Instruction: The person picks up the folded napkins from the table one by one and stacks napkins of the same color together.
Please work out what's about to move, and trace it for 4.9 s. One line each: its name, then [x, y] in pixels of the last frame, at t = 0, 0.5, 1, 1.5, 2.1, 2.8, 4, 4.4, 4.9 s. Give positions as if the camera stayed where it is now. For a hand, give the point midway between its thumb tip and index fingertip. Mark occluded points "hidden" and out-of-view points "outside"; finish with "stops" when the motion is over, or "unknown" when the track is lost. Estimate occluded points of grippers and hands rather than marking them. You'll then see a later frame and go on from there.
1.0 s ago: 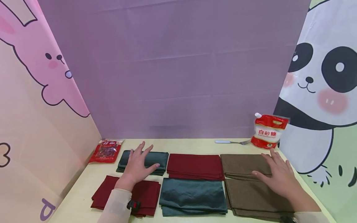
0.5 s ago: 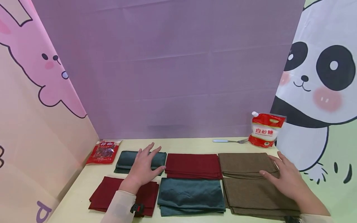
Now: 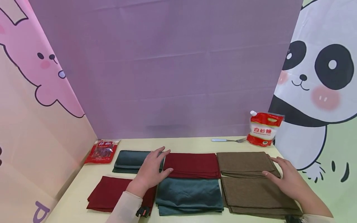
left hand: [178, 158] [190, 162] [204, 164] [215, 168] [223, 172] [229, 178] [232, 181] [232, 178] [234, 174]
right hand: [269, 163] [274, 165] [274, 169] [274, 172] [275, 178] [276, 182] [277, 178] [277, 176] [281, 181]

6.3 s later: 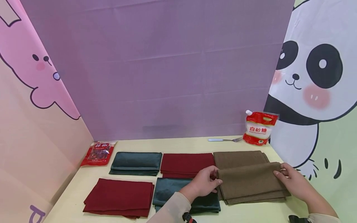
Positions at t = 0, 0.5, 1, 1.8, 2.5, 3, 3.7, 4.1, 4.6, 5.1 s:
folded brown napkin: [252, 183] [250, 179] [248, 174] [244, 168] [239, 163] [240, 161] [242, 162] stops
left hand: [227, 176] [226, 170] [229, 171] [224, 166] [222, 161] [224, 161] [229, 164] [231, 166] stops
right hand: [278, 167] [274, 165] [272, 165] [267, 164] [263, 157] [264, 155] [267, 155] [273, 156] [274, 160] [275, 160]

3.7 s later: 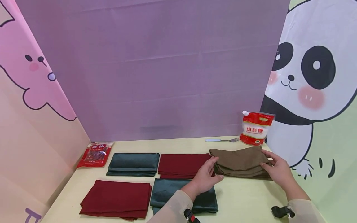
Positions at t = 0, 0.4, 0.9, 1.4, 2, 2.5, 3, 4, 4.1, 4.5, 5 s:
left hand: [226, 164] [228, 166] [229, 168] [229, 168] [227, 167] [221, 164] [216, 165] [189, 173] [186, 173] [176, 174] [169, 174]
right hand: [264, 155] [270, 156] [271, 160] [271, 160] [271, 160] [268, 156] [253, 157] [233, 164] [231, 164] [226, 167] [221, 171]

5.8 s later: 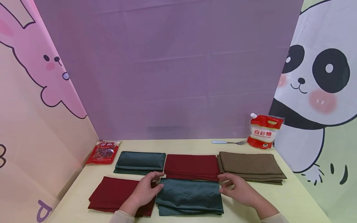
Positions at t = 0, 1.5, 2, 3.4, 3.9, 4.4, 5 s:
folded teal satin napkin: [190, 197] [190, 204] [191, 205] [192, 197] stops
left hand: [172, 177] [174, 185] [174, 187] [173, 177] [173, 176] [175, 177] [175, 180]
right hand: [223, 182] [224, 194] [225, 196] [225, 184] [225, 180] stops

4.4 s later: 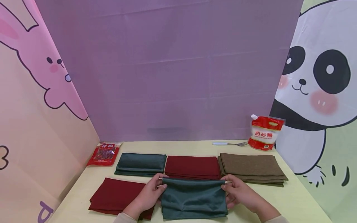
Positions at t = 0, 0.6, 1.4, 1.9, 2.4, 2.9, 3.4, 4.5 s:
folded teal satin napkin: [194, 198] [195, 197] [194, 189] [191, 184] [186, 178] [181, 176] [175, 174] [164, 169]
left hand: [176, 179] [176, 181] [172, 173] [169, 169] [164, 166] [159, 167] [156, 164] [147, 162]
right hand: [225, 181] [225, 180] [226, 174] [223, 168] [218, 164] [213, 161] [208, 159] [196, 156]

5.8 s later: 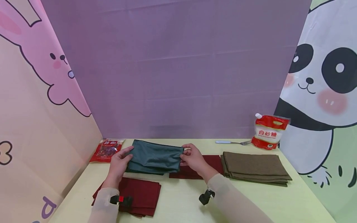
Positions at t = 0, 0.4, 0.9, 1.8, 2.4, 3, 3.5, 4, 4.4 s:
folded teal satin napkin: [155, 157] [154, 156] [153, 158] [146, 159] [143, 161] stops
left hand: [142, 148] [142, 148] [141, 149] [134, 151] [131, 152] [129, 154] stops
right hand: [187, 149] [187, 149] [185, 149] [176, 150] [173, 153] [171, 154] stops

